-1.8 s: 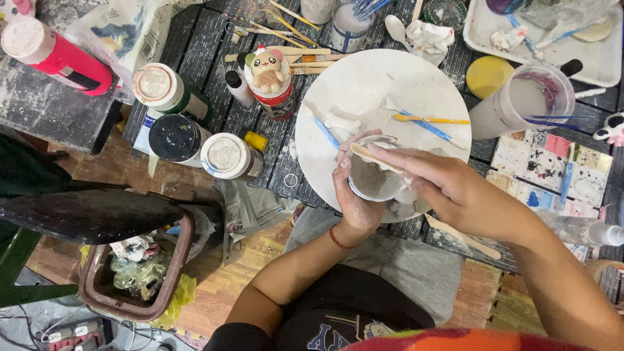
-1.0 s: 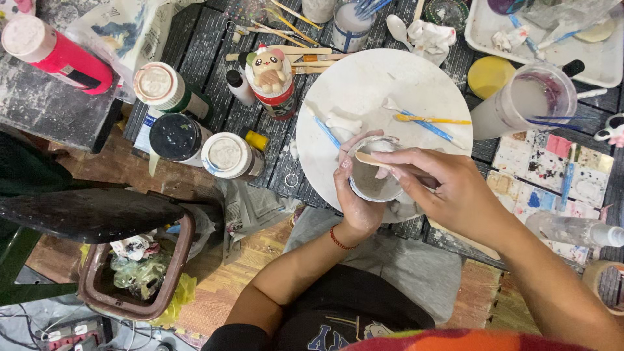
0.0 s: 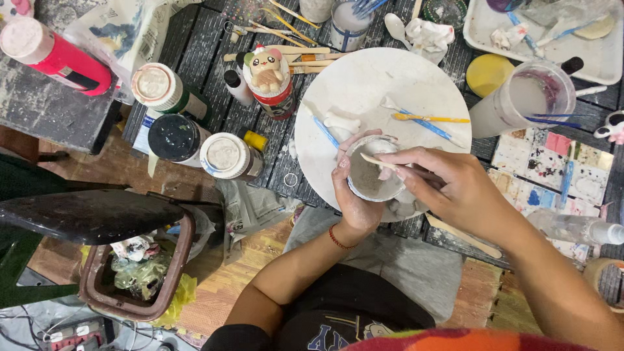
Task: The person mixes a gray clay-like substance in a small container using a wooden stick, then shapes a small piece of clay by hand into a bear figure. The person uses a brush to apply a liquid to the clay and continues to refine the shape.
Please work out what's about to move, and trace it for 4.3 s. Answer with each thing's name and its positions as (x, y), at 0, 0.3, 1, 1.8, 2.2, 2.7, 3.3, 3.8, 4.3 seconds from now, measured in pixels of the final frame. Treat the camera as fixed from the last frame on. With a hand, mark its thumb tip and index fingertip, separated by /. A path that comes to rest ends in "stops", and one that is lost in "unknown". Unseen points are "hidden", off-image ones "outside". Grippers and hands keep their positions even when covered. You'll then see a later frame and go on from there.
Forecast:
wooden mixing stick: (398, 169) (401, 172) (409, 171) (408, 158) (415, 159) (414, 163) (412, 169) (410, 155) (417, 171)
left hand: (343, 158)/(367, 134) (342, 157)/(368, 134) (342, 157)/(367, 135) (366, 159)/(369, 140) (377, 161)/(376, 142) (381, 165)/(372, 148) (371, 167)/(366, 149) (371, 165)/(372, 147) (374, 166)/(367, 150)
right hand: (402, 180)/(387, 156) (396, 179)/(387, 163) (396, 178)/(401, 161) (441, 173)/(400, 154) (439, 175)/(411, 158) (442, 193)/(416, 174) (451, 174)/(408, 164) (464, 179)/(420, 157) (464, 199)/(430, 176)

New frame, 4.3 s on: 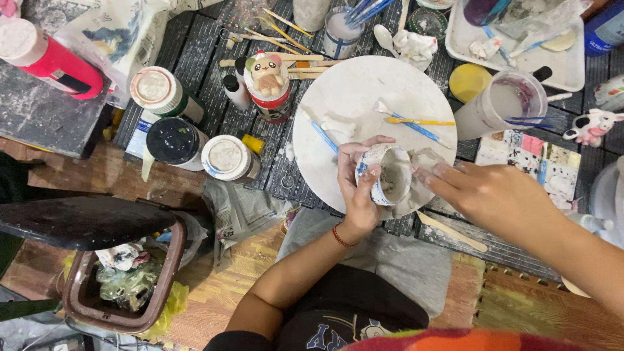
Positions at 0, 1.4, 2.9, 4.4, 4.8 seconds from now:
small white and blue cup of gray clay: (384, 175) (381, 172) (386, 182) (353, 159) (379, 164)
wooden mixing stick: (415, 169) (416, 169) (414, 186) (408, 162) (411, 153)
left hand: (377, 164)/(368, 149) (363, 164)/(362, 147) (374, 171)/(369, 160) (313, 139)/(353, 118) (351, 159)/(363, 129)
right hand: (460, 195)/(427, 173) (467, 192)/(426, 172) (451, 226)/(417, 188) (425, 181)/(421, 164) (430, 169)/(430, 154)

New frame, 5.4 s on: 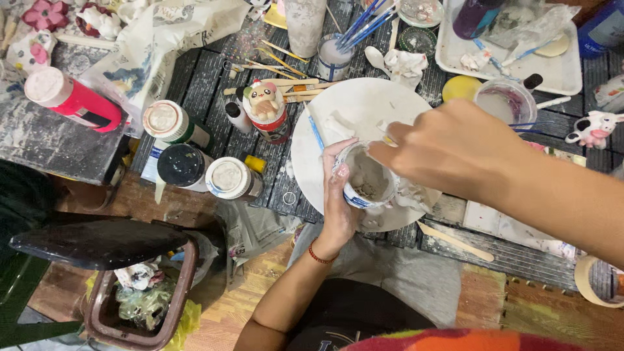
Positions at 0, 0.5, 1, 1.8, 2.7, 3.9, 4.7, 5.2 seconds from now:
small white and blue cup of gray clay: (367, 176) (348, 191) (360, 172) (361, 150) (369, 156) (378, 165) (364, 153) (364, 154)
wooden mixing stick: (389, 142) (388, 147) (386, 153) (427, 124) stops
left hand: (343, 166)/(354, 143) (326, 163)/(353, 141) (337, 171)/(354, 133) (380, 183)/(344, 123) (387, 188)/(350, 129) (393, 202)/(363, 137) (384, 186)/(342, 129) (384, 185)/(342, 129)
right hand: (410, 156)/(385, 140) (375, 172)/(383, 164) (451, 176)/(407, 151) (408, 190)/(412, 184) (395, 214)/(399, 204) (389, 162)/(395, 154) (404, 203)/(400, 190) (397, 205)/(401, 195)

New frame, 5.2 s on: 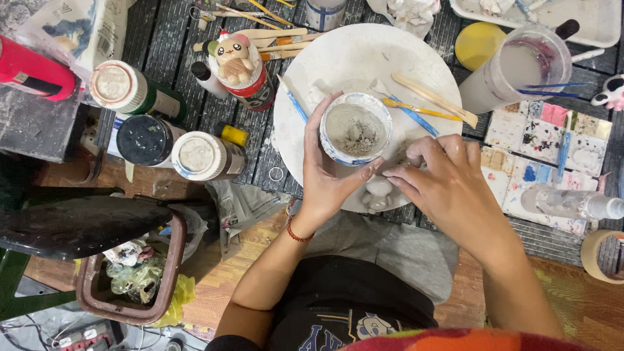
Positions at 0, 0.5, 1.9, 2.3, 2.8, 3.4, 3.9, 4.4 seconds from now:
small white and blue cup of gray clay: (356, 130) (357, 128) (359, 130) (358, 132) (367, 142) (359, 134) stops
left hand: (379, 167)/(329, 98) (380, 168)/(329, 97) (381, 169)/(331, 100) (381, 170)/(333, 100) (387, 184)/(346, 111) (381, 174)/(335, 107) stops
right hand: (394, 190)/(399, 178) (404, 184)/(404, 167) (386, 192)/(392, 183) (394, 185)/(403, 176) (391, 143)/(388, 134) (408, 198)/(423, 194) (388, 198)/(396, 189) (387, 193)/(395, 190)

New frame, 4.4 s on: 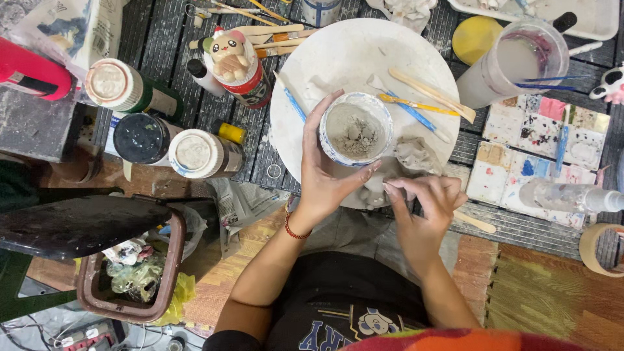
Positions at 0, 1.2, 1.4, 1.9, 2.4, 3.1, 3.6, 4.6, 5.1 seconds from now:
right hand: (384, 189)/(392, 186) (390, 200)/(400, 195) (381, 210)/(390, 198) (379, 208)/(386, 203) (405, 185)/(416, 184) (374, 209)/(383, 202) (373, 211)/(382, 205) (405, 159)/(416, 144) (405, 175)/(414, 167)

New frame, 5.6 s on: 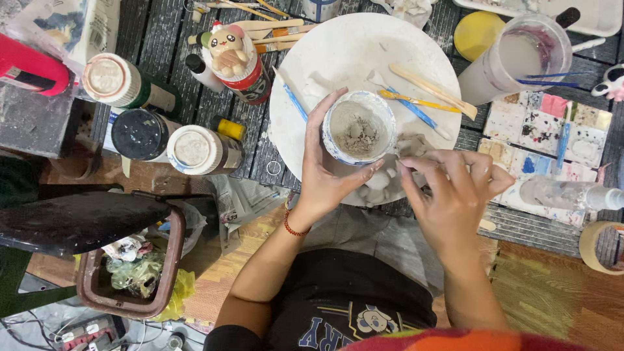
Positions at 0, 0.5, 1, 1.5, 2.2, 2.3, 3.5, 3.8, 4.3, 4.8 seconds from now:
small white and blue cup of gray clay: (359, 128) (350, 124) (342, 77) (349, 43) (336, 28) (340, 36) (492, 168) (479, 166) (474, 162) (500, 163)
left hand: (382, 167)/(335, 98) (376, 170)/(325, 92) (367, 133)/(317, 39) (371, 92)/outside (359, 55)/outside (362, 67)/outside (377, 168)/(376, 158) (406, 211)/(403, 201) (385, 200)/(394, 148) (392, 202)/(393, 144)
right hand: (402, 171)/(413, 164) (380, 112)/(396, 107) (368, 91)/(381, 86) (392, 62)/(398, 53) (414, 57)/(417, 30) (416, 59)/(417, 32) (454, 185)/(527, 159) (444, 182)/(514, 156) (440, 182)/(513, 148) (424, 174)/(457, 134)

